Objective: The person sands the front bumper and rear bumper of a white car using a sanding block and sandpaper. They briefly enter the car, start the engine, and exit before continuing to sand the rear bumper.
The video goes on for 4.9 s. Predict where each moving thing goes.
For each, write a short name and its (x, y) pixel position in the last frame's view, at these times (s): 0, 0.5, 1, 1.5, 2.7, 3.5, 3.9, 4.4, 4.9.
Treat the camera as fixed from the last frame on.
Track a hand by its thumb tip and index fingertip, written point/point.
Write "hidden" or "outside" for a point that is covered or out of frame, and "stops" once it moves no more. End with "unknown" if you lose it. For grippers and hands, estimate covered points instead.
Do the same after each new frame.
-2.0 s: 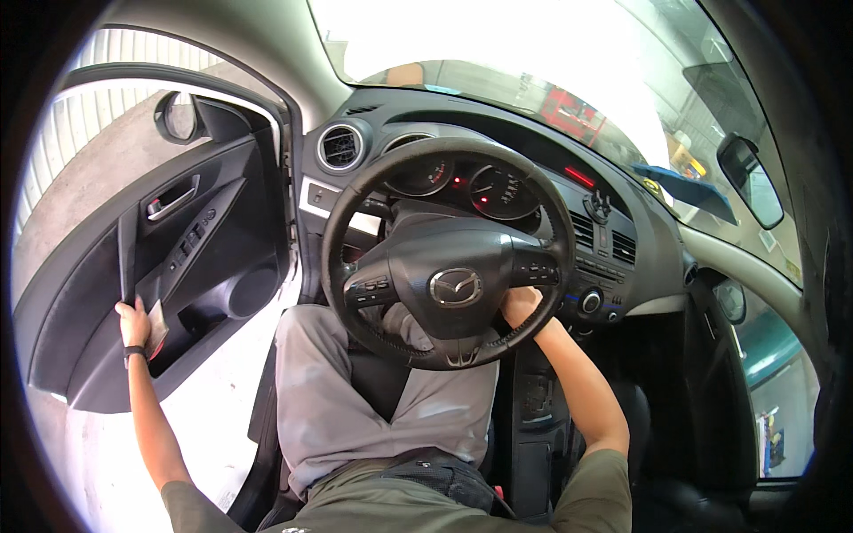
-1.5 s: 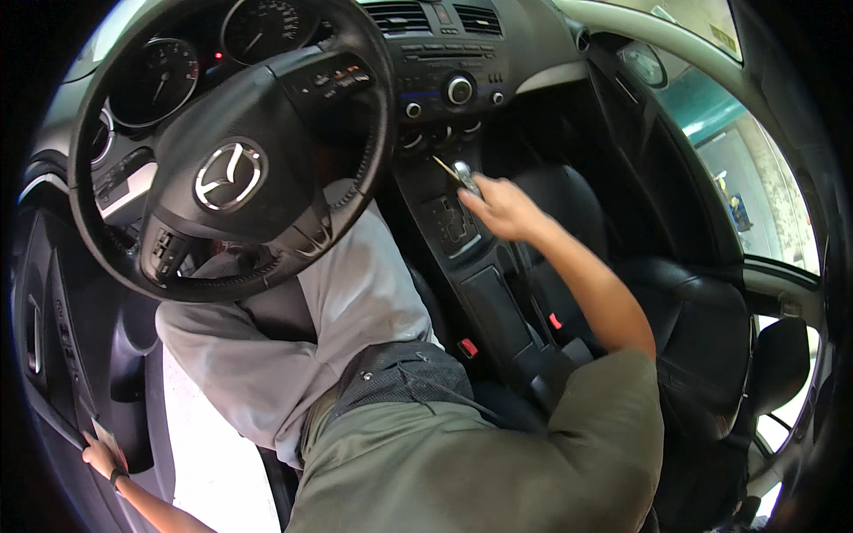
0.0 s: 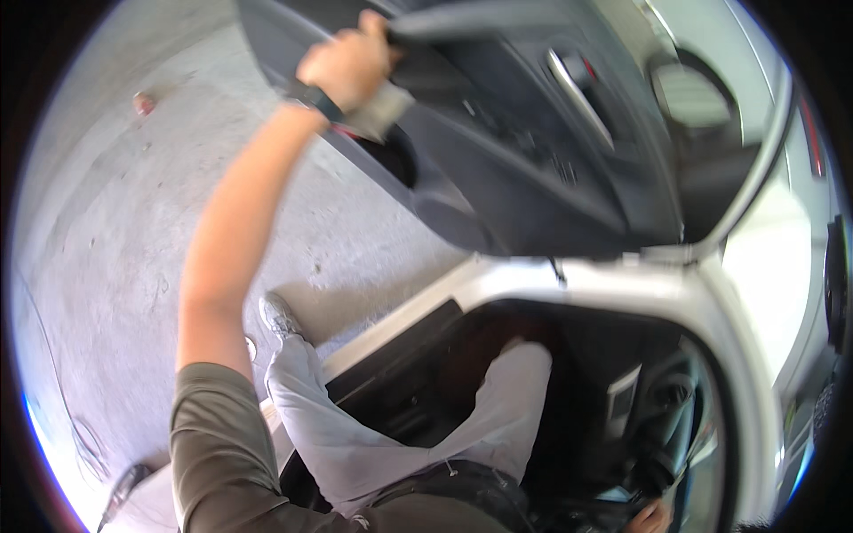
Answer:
white car driver's door: (513, 127) (415, 24) outside hidden (325, 382) stops
red plastic spreader: (346, 131) (188, 272) (118, 391) hidden hidden hidden outside outside (615, 7)
light beige-gray metal putty scraper: (378, 109) (204, 263) (128, 399) hidden hidden hidden hidden outside (623, 14)
left hand: (395, 54)/(364, 34) (211, 319)/(235, 334) (97, 388)/(120, 384) unknown
right hand: (652, 504)/(652, 501) (511, 317)/(517, 317) outside outside unknown

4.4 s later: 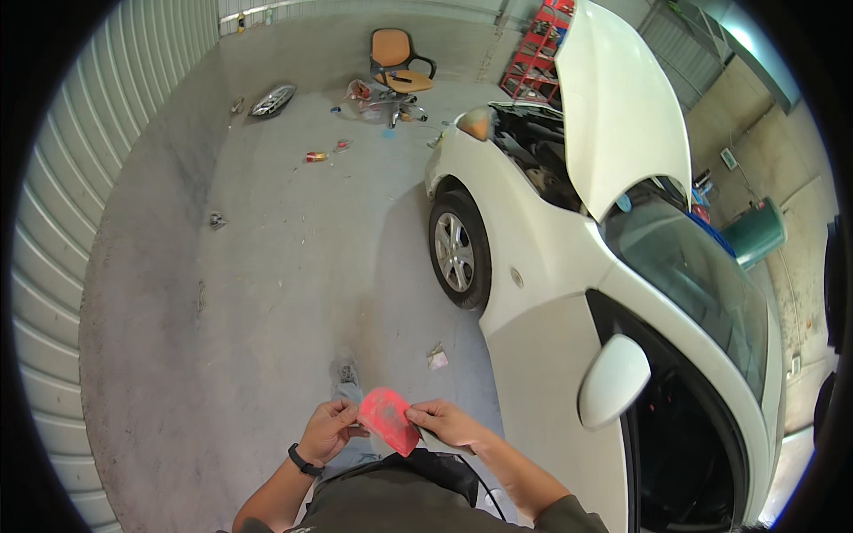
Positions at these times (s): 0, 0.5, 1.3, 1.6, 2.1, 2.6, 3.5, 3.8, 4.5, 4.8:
red plastic spreader: (388, 418) (360, 207) (393, 76) (425, 48) (463, 35) (503, 45) (564, 64) (583, 81) (622, 113) (640, 130)
dark metal putty scraper: hidden hidden (404, 76) (439, 50) (474, 39) (513, 51) (571, 70) (587, 85) (625, 119) (641, 136)
light beige-gray metal putty scraper: (443, 441) (396, 232) (418, 71) (463, 50) (483, 42) (516, 55) (577, 82) (596, 93) (632, 126) (650, 144)
left hand: (352, 404)/(363, 412) (338, 189)/(343, 194) (402, 73)/(400, 78) (435, 47)/(434, 50) (473, 35)/(477, 41) (512, 48)/(515, 53) (570, 66)/(572, 70) (588, 85)/(588, 86) (627, 118)/(628, 123) (644, 135)/(646, 142)
right hand: (406, 412)/(402, 424) (375, 204)/(377, 224) (420, 68)/(417, 72) (462, 50)/(463, 50) (483, 46)/(479, 39) (520, 55)/(525, 59) (577, 81)/(577, 82) (599, 93)/(595, 94) (619, 170)/(619, 174) (617, 169)/(615, 172)

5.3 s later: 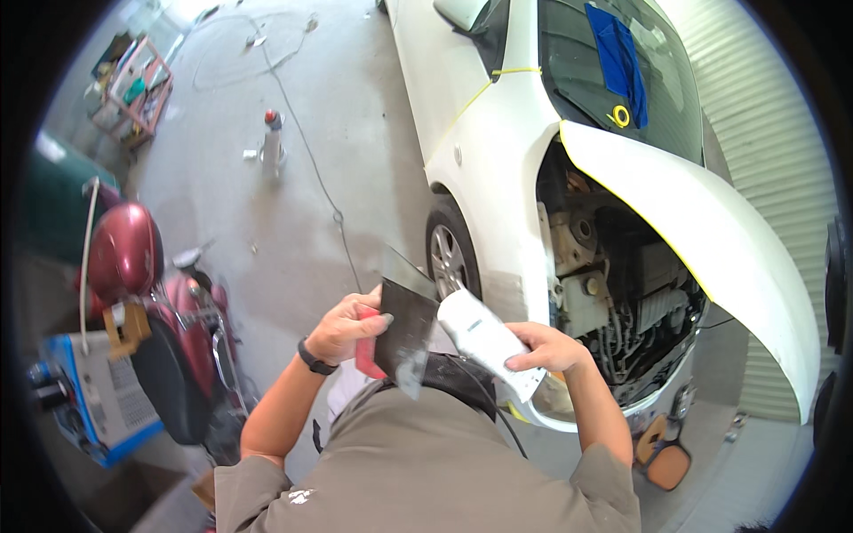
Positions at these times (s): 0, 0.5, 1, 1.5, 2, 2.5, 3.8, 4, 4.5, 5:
red plastic spreader: (368, 346) (267, 93) (276, 17) outside outside outside outside outside outside outside
dark metal putty scraper: (405, 336) (279, 92) (294, 12) outside outside outside outside outside outside outside
light beige-gray metal putty scraper: (404, 272) (262, 66) (294, 3) outside outside outside outside outside outside outside
white putty tube: (489, 342) (329, 78) outside outside outside outside outside outside outside outside
left hand: (377, 324)/(402, 314) (264, 84)/(275, 90) (286, 12)/(293, 11) outside outside outside outside outside outside outside
right hand: (508, 365)/(488, 341) (329, 123)/(319, 123) (324, 17)/(321, 15) outside outside outside outside outside outside outside

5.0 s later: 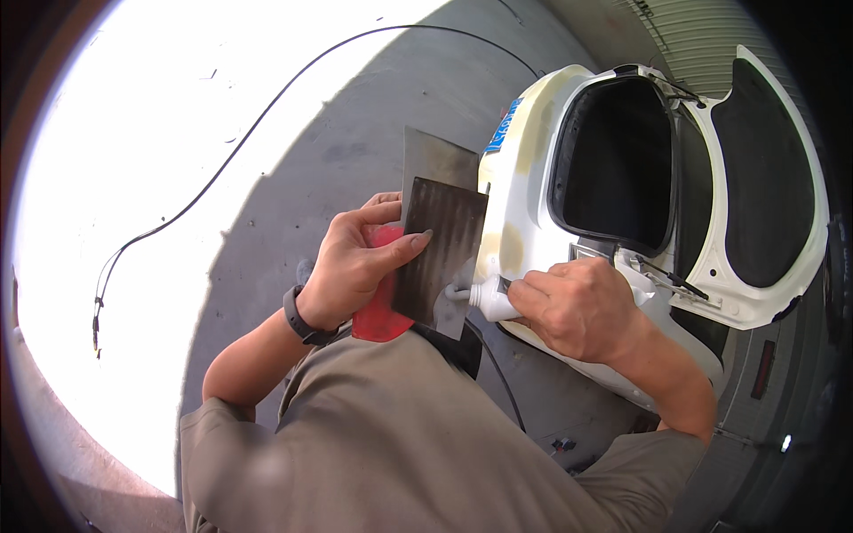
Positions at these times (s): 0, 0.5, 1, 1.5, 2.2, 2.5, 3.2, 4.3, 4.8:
red plastic spreader: (378, 304) (452, 235) (530, 179) (561, 110) (580, 64) (586, 82) (574, 97) (567, 50) (574, 50)
dark metal putty scraper: (439, 256) (503, 205) (536, 138) (572, 119) (588, 81) (594, 95) (585, 116) (591, 81) (598, 78)
light beige-gray metal putty scraper: (440, 160) (508, 134) (566, 87) (596, 111) (608, 92) (612, 101) (603, 120) (606, 89) (614, 86)
white putty tube: (507, 297) (552, 247) (581, 187) (587, 151) (595, 105) (594, 113) (596, 133) hidden (600, 96)
left hand: (425, 243)/(436, 221) (496, 186)/(499, 181) (539, 116)/(554, 120) (572, 106)/(583, 122) (592, 71)/(594, 90) (596, 83)/(595, 99) (590, 105)/(589, 118) (592, 70)/(589, 86) (599, 70)/(600, 85)
right hand: (526, 311)/(539, 304) (573, 258)/(575, 255) (581, 199)/(589, 189) (588, 149)/(579, 144) (590, 95)/(583, 105) (590, 111)/(586, 123) (598, 126)/(602, 123) (570, 95)/(582, 105) (585, 96)/(597, 104)

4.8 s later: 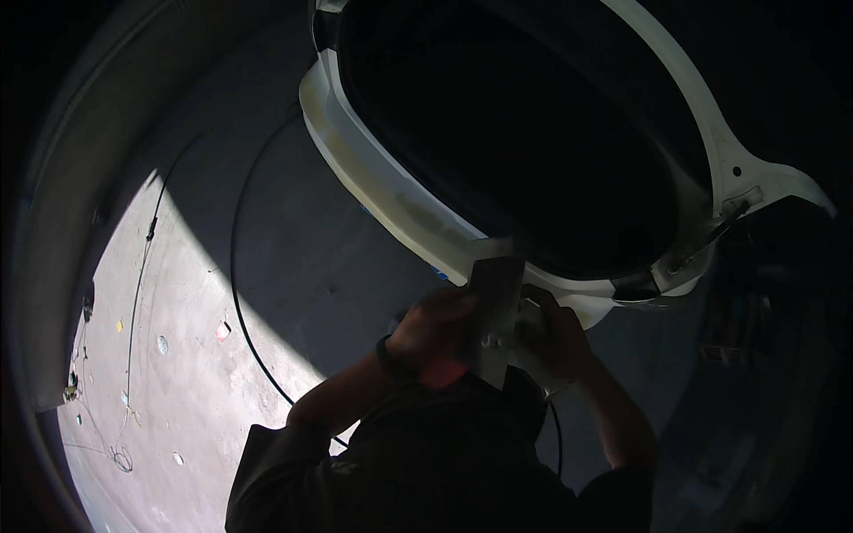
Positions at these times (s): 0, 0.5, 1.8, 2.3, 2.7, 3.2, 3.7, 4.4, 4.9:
red plastic spreader: (443, 369) (426, 361) (456, 298) (462, 311) (458, 300) (434, 282) (429, 244) (428, 247) (445, 237)
dark metal putty scraper: (493, 320) (462, 309) (475, 246) (479, 256) (480, 248) (465, 237) (465, 219) (469, 226) (502, 251)
light beige-gray metal putty scraper: (489, 249) (468, 232) (466, 204) (468, 217) (472, 209) (462, 197) (472, 185) (478, 195) (529, 228)
white putty tube: (530, 333) (515, 342) (533, 247) (520, 249) (515, 241) (519, 237) (520, 240) (511, 252) (534, 240)
left hand: (470, 303)/(499, 304) (435, 292)/(463, 292) (465, 238)/(474, 240) (470, 249)/(477, 250) (473, 238)/(479, 241) (452, 221)/(463, 227) (455, 204)/(466, 211) (459, 212)/(469, 219) (476, 220)/(482, 222)
right hand: (512, 334)/(513, 288) (491, 314)/(495, 276) (522, 246)/(523, 224) (509, 246)/(506, 223) (506, 240)/(506, 215) (499, 236)/(497, 212) (509, 247)/(511, 220) (506, 261)/(521, 230) (530, 241)/(522, 242)

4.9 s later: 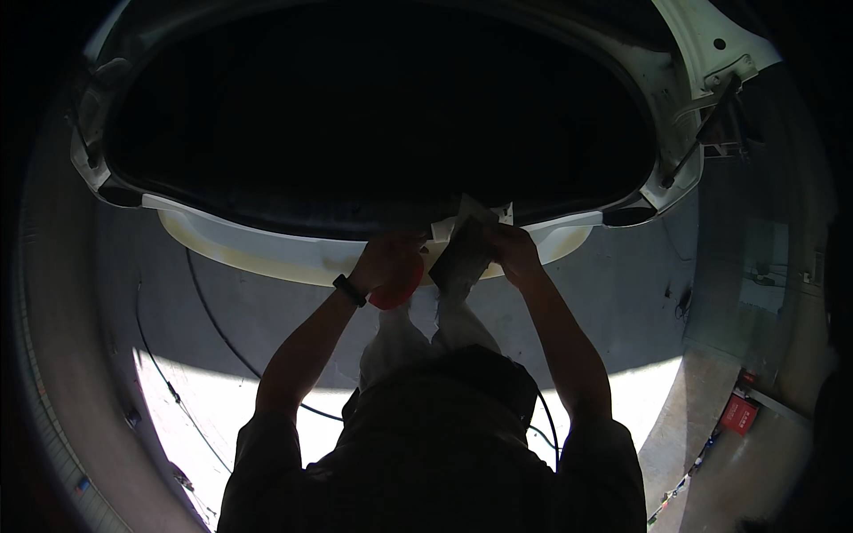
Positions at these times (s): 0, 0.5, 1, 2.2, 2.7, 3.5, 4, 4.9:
red plastic spreader: (397, 281) (374, 219) (381, 221) (381, 221) (381, 221) hidden hidden hidden
dark metal putty scraper: (461, 259) (496, 299) (598, 349) (698, 283) (709, 252) (712, 288) (703, 296) (685, 247)
light beige-gray metal putty scraper: (475, 213) (533, 248) (655, 333) (706, 315) (713, 282) (711, 320) (699, 328) (689, 277)
left hand: (414, 245)/(421, 236) (436, 225)/(438, 218) (588, 354)/(583, 352) (674, 282)/(666, 283) (675, 288)/(669, 288) (701, 305)/(699, 303) (690, 337)/(687, 335) (650, 288)/(630, 287)
right hand: (484, 232)/(475, 230) (534, 272)/(529, 262) (662, 338)/(656, 333) (708, 295)/(703, 302) (715, 260)/(708, 264) (715, 299)/(709, 301) (704, 308)/(696, 309) (689, 260)/(687, 267)

